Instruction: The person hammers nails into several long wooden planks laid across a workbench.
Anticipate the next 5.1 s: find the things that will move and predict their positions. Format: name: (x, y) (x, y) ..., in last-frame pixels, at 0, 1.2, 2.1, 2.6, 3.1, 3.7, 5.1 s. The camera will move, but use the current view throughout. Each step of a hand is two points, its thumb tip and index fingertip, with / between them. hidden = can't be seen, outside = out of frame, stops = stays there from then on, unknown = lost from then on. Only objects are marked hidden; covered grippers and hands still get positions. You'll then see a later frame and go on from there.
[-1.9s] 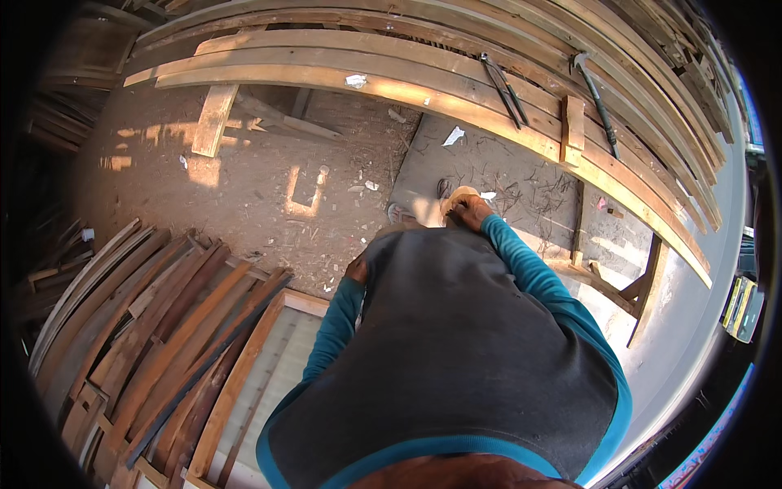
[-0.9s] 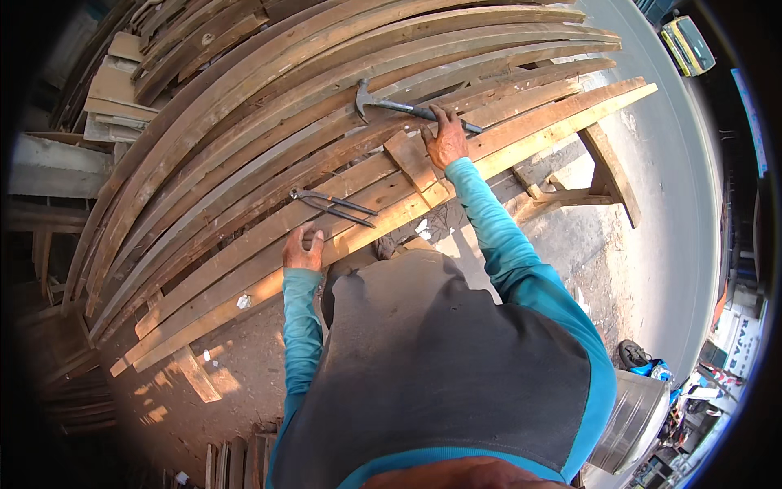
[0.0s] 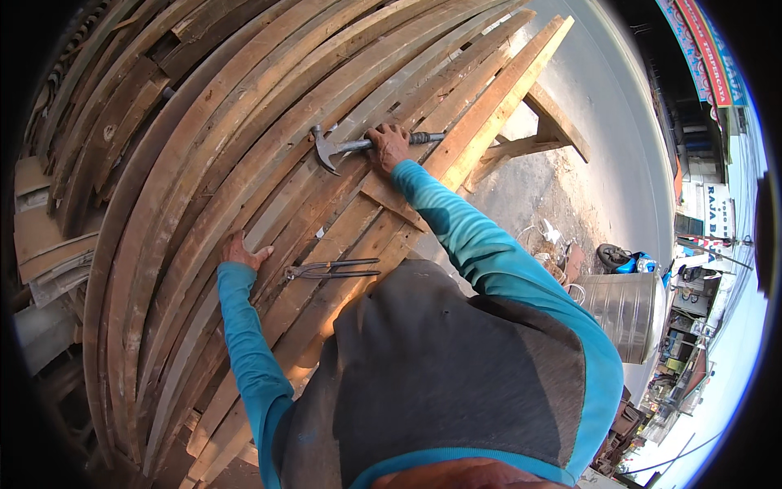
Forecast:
claw hammer with dark handle: (367, 144) (409, 172) (405, 175) (409, 175) (404, 182) (464, 206) (467, 263)
long narrow plank with protruding nails: (287, 200) (258, 244) (267, 229) (285, 240) (289, 218) (379, 209) (398, 291)
left hand: (269, 251)/(238, 232) (271, 270)/(256, 262) (273, 254)/(254, 230) (273, 252)/(263, 235) (270, 273)/(247, 241) (303, 308)/(280, 282) (370, 329)/(356, 309)
right hand: (370, 151)/(369, 140) (419, 183)/(425, 180) (410, 179)/(419, 173) (411, 180)/(420, 175) (404, 189)/(411, 182) (445, 213)/(448, 202) (455, 268)/(465, 273)

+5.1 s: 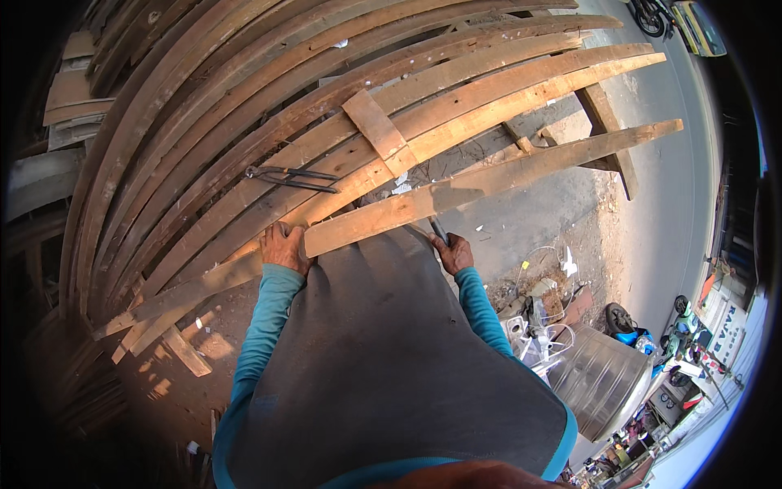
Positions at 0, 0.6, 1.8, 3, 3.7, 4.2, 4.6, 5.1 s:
claw hammer with dark handle: (440, 232) (466, 232) (477, 217) (464, 225) (456, 222) (447, 222) (481, 222) (482, 245)
long narrow plank with protruding nails: (348, 227) (331, 233) (320, 242) (339, 237) (352, 228) (332, 229) (315, 253) (324, 264)
long reddish-brown plank: (283, 132) (283, 132) (247, 150) (266, 148) (264, 129) (252, 143) stops
left hand: (310, 258)/(301, 230) (314, 256)/(308, 225) (263, 175)/(248, 156) (257, 188)/(238, 162) (241, 171)/(223, 153) (273, 275)/(260, 241) (299, 282)/(284, 257) (300, 293)/(293, 285)
right hand: (431, 236)/(444, 249) (492, 194)/(469, 209) (495, 176)/(473, 171) (485, 176)/(472, 174) (480, 180)/(469, 175) (473, 178)/(456, 174) (507, 187)/(483, 171) (480, 222)/(472, 222)

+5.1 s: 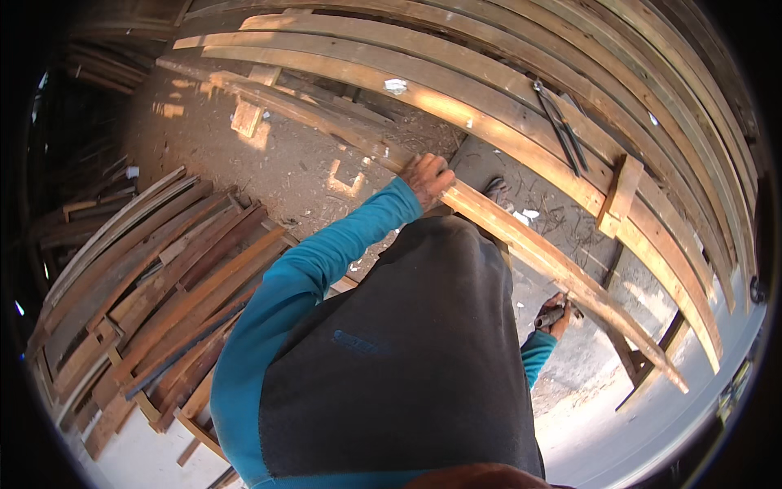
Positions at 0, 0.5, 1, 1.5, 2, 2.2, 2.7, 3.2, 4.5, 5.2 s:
claw hammer with dark handle: (552, 315) (524, 357) (526, 397) (566, 389) (656, 366) (675, 340) (678, 342) (682, 359) (684, 358) (701, 370)
long narrow plank with protruding nails: (462, 198) (507, 226) (561, 253) (575, 261) (595, 252) (596, 260) (587, 254) (583, 251) (577, 239) (582, 244)
left hand: (435, 195)/(443, 183) (450, 224)/(466, 196) (603, 295)/(626, 269) (612, 300)/(616, 274) (619, 289)/(616, 249) (614, 292)/(621, 247) (604, 275)/(610, 236) (599, 277)/(604, 239) (589, 259)/(598, 224) (595, 261)/(603, 226)
right hand: (570, 300)/(563, 294) (535, 352)/(531, 346) (536, 394)/(533, 392) (569, 386)/(565, 383) (647, 372)/(644, 372) (667, 353)/(670, 350) (671, 351)/(673, 350) (685, 359)/(678, 360) (688, 358)/(680, 360) (698, 369)/(691, 367)

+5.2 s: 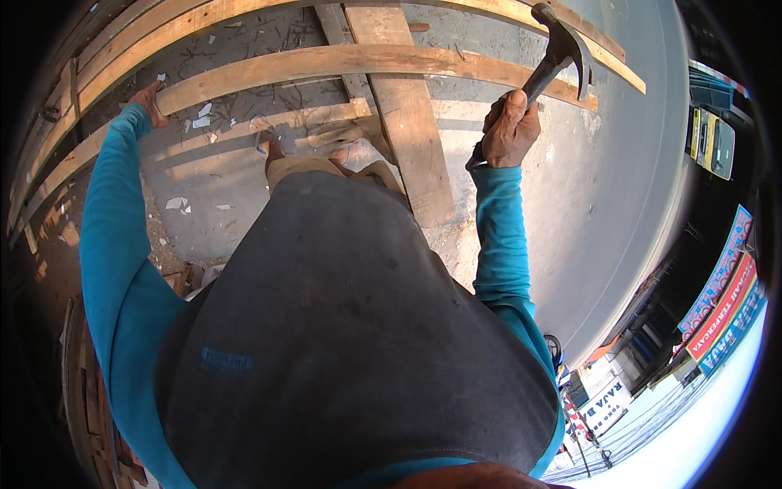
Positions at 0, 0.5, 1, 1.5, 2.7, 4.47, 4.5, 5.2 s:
claw hammer with dark handle: (532, 88) (488, 71) (491, 81) (509, 47) (496, 76) (538, 100) (550, 104) (523, 161)
long narrow plank with protruding nails: (104, 141) (102, 146) (103, 144) (103, 147) (115, 154) (114, 161) (114, 162) (105, 148)
left hand: (162, 122)/(159, 85) (159, 126)/(153, 89) (161, 124)/(158, 84) (159, 129)/(156, 90) (164, 131)/(149, 118) (167, 136)/(153, 125) (166, 136)/(152, 126) (155, 125)/(152, 95)
right hand: (511, 88)/(496, 100) (484, 82)/(485, 99) (488, 77)/(485, 102) (500, 57)/(494, 85) (496, 103)/(509, 103) (527, 135)/(543, 122) (528, 135)/(544, 124) (535, 181)/(528, 153)

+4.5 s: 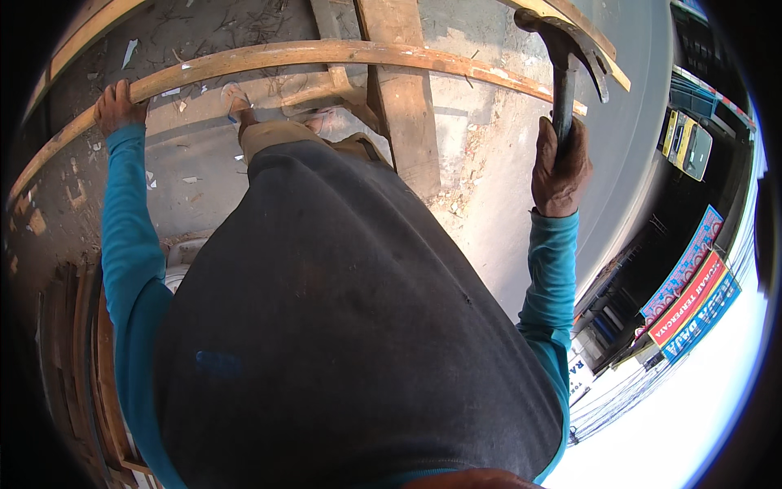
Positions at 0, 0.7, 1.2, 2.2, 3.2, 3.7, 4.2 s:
claw hammer with dark handle: (563, 100) (527, 149) (581, 111) (504, 12) (560, 84) (448, 182) (420, 185)
long narrow plank with protruding nails: (83, 123) (75, 108) (90, 95) (87, 101) (97, 96) (71, 109) (177, 42)
left hand: (141, 93)/(127, 81) (130, 81)/(131, 48) (154, 82)/(146, 48) (143, 90)/(139, 50) (149, 79)/(144, 44) (153, 69)/(141, 44) (152, 67)/(134, 43)
right hand: (538, 125)/(554, 118) (537, 169)/(531, 142) (591, 98)/(590, 97) outside (555, 64)/(554, 79) (426, 200)/(448, 167) (418, 216)/(407, 186)

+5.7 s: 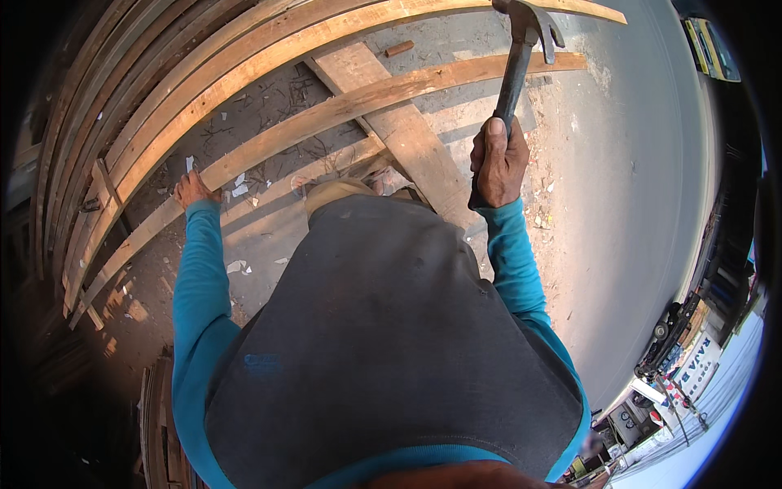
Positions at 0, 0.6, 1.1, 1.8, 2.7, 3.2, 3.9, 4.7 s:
claw hammer with dark handle: (508, 98) (530, 140) (474, 116) (329, 189) (259, 244) (237, 256) (271, 227) (286, 269)
long narrow plank with protruding nails: (169, 211) (166, 213) (163, 212) (147, 228) (160, 247) (163, 246) (164, 251) (229, 192)
left hand: (214, 190)/(194, 172) (216, 190)/(196, 171) (218, 185)/(199, 168) (216, 183)/(202, 157) (220, 215)/(213, 196) (221, 209)/(213, 194) (218, 211)/(215, 200) (232, 205)/(216, 185)
right hand: (497, 123)/(485, 140) (495, 146)/(485, 152) (477, 133)/(472, 151) (332, 215)/(352, 221) (273, 271)/(286, 261) (259, 273)/(270, 264) (275, 253)/(297, 247) (281, 296)/(297, 278)

